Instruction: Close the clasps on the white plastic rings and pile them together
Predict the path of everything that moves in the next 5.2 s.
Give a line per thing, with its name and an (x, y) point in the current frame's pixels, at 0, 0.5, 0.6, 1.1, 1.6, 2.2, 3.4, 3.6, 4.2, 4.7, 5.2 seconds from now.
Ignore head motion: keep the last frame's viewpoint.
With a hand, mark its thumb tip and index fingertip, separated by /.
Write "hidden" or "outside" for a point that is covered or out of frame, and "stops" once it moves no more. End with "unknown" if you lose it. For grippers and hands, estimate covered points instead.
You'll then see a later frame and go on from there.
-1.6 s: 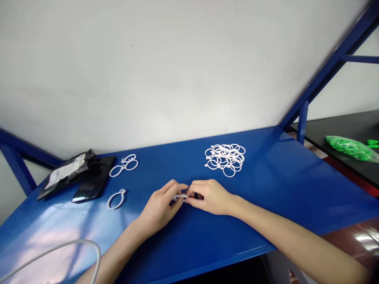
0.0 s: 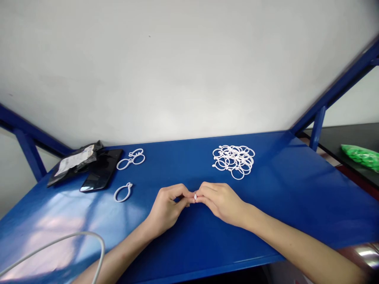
white plastic ring: (195, 197) (216, 163) (228, 155) hidden hidden hidden hidden hidden hidden hidden hidden
white plastic ring: (137, 152) (137, 152) (137, 152) (142, 164) (196, 188) (195, 192) (196, 194) (196, 195) (234, 152) hidden hidden
white plastic ring: (139, 159) (139, 159) (139, 159) (139, 159) (139, 159) (139, 159) (139, 159) (139, 159) (147, 165) (175, 178) (174, 176)
left hand: (192, 196)/(194, 203) (155, 163)/(151, 151) (147, 163)/(143, 154) (148, 166)/(146, 167) (190, 196)/(195, 198) (192, 191)/(192, 189) (194, 196)/(198, 196) (195, 198)/(200, 200) (154, 166)/(150, 165) (175, 176)/(174, 180) (171, 172)/(171, 169)
right hand: (197, 197)/(196, 202) (214, 163)/(214, 165) (225, 155)/(225, 156) (206, 177)/(205, 173) (196, 187)/(194, 185) (198, 188)/(196, 190) (197, 194)/(196, 198) (197, 196)/(199, 201) (232, 151)/(231, 152) (225, 155)/(223, 153) (220, 161)/(230, 146)

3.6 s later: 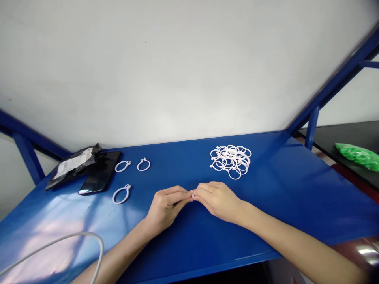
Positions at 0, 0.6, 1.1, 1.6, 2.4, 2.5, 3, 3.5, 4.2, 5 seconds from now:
white plastic ring: (193, 196) (231, 153) hidden hidden (207, 164) stops
white plastic ring: (144, 165) (145, 166) (171, 178) (171, 177) (183, 181) (191, 181) (195, 189) (194, 189) (222, 165) (229, 162)
white plastic ring: (122, 166) (122, 166) (122, 166) (122, 166) (122, 166) (122, 166) (122, 166) (122, 166) (122, 166) (132, 167)
left hand: (192, 199)/(197, 201) (152, 168)/(149, 167) (173, 177)/(172, 181) (169, 174)/(169, 171) (178, 175)/(174, 178) (184, 180)/(180, 183) (189, 185)/(189, 188) (189, 193)/(192, 195) (155, 165)/(147, 152) (140, 167)/(133, 165)
right hand: (194, 197)/(196, 201) (229, 152)/(228, 153) (221, 156)/(220, 154) (217, 161)/(227, 146) (201, 175)/(200, 163) (195, 184)/(191, 176) (194, 185)/(192, 188) (194, 191)/(192, 196) (217, 161)/(218, 164) (221, 160)/(221, 159)

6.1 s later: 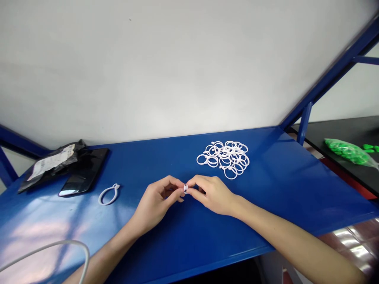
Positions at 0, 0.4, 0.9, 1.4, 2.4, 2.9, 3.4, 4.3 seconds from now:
white plastic ring: (185, 190) (188, 192) (195, 180) (232, 148) hidden hidden hidden hidden
white plastic ring: (108, 196) (108, 196) (108, 196) (131, 191) (176, 180) (184, 189) (187, 189) (186, 192)
left hand: (185, 188)/(184, 190) (186, 193)/(187, 197) (164, 178)/(162, 174) (153, 173)/(153, 169) (175, 186)/(178, 188) (179, 189)/(184, 187) (182, 187)/(183, 187) (183, 192)/(187, 190)
right hand: (188, 190)/(186, 189) (188, 193)/(189, 195) (192, 181)/(195, 181) (227, 151)/(232, 151) (188, 194)/(188, 187) (187, 189)/(193, 195) (187, 189)/(184, 189) (187, 191)/(186, 192)

